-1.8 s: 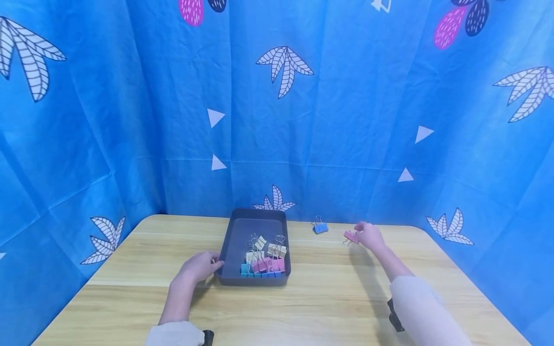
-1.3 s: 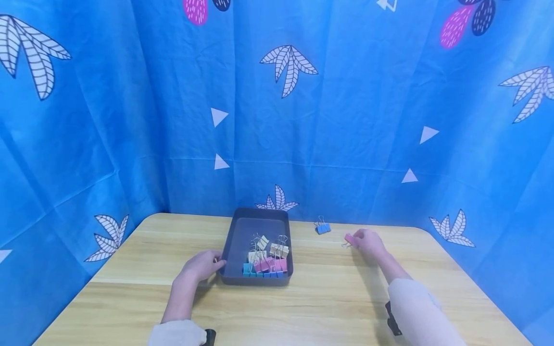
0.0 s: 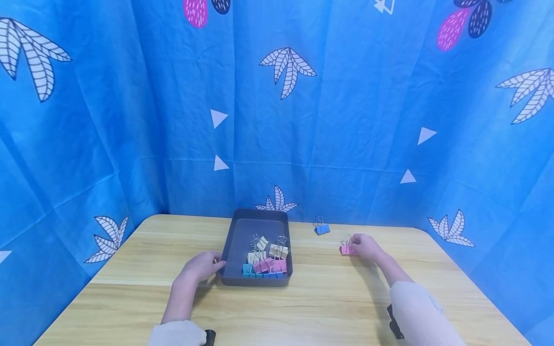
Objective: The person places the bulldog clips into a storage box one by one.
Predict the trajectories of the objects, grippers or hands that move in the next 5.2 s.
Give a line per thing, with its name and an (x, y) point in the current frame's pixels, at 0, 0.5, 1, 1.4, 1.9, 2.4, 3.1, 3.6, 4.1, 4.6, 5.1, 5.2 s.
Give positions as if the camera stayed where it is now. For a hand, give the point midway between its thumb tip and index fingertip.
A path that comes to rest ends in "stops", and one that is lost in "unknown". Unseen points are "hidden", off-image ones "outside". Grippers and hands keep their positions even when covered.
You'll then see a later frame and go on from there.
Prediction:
pink bulldog clip: (346, 249) (345, 247) (337, 244) (330, 242) (319, 239) (307, 236) (292, 232) (280, 231) (269, 234) (265, 238) stops
right hand: (348, 247) (346, 244) (337, 241) (331, 238) (321, 236) (307, 232) (291, 228) (278, 227) (269, 230) (262, 232) stops

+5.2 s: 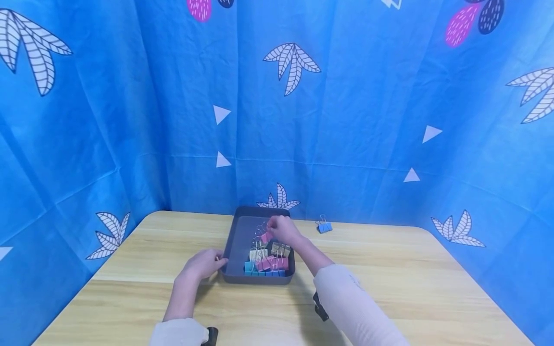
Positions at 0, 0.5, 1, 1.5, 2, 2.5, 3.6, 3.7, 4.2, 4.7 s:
blue bulldog clip: (325, 227) (325, 227) (325, 227) (325, 227) (325, 227) (325, 227) (327, 237) stops
right hand: (265, 231) (267, 236) (271, 232) (288, 219) (313, 217) (327, 225) (328, 234) stops

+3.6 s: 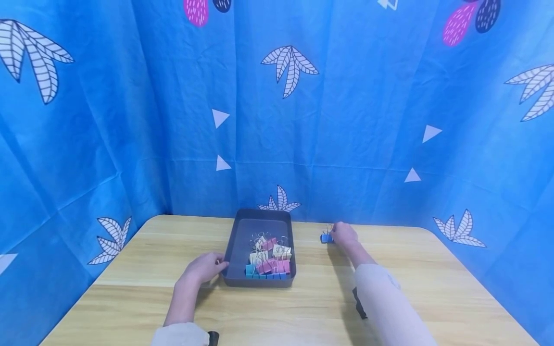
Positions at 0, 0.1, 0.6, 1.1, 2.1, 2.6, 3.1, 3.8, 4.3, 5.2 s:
blue bulldog clip: (327, 238) (327, 238) (327, 239) (328, 239) (321, 232) (312, 229) (304, 229) (291, 227) (282, 231) hidden
right hand: (329, 235) (329, 235) (331, 236) (331, 236) (323, 227) (314, 225) (304, 224) (291, 223) (281, 226) unknown

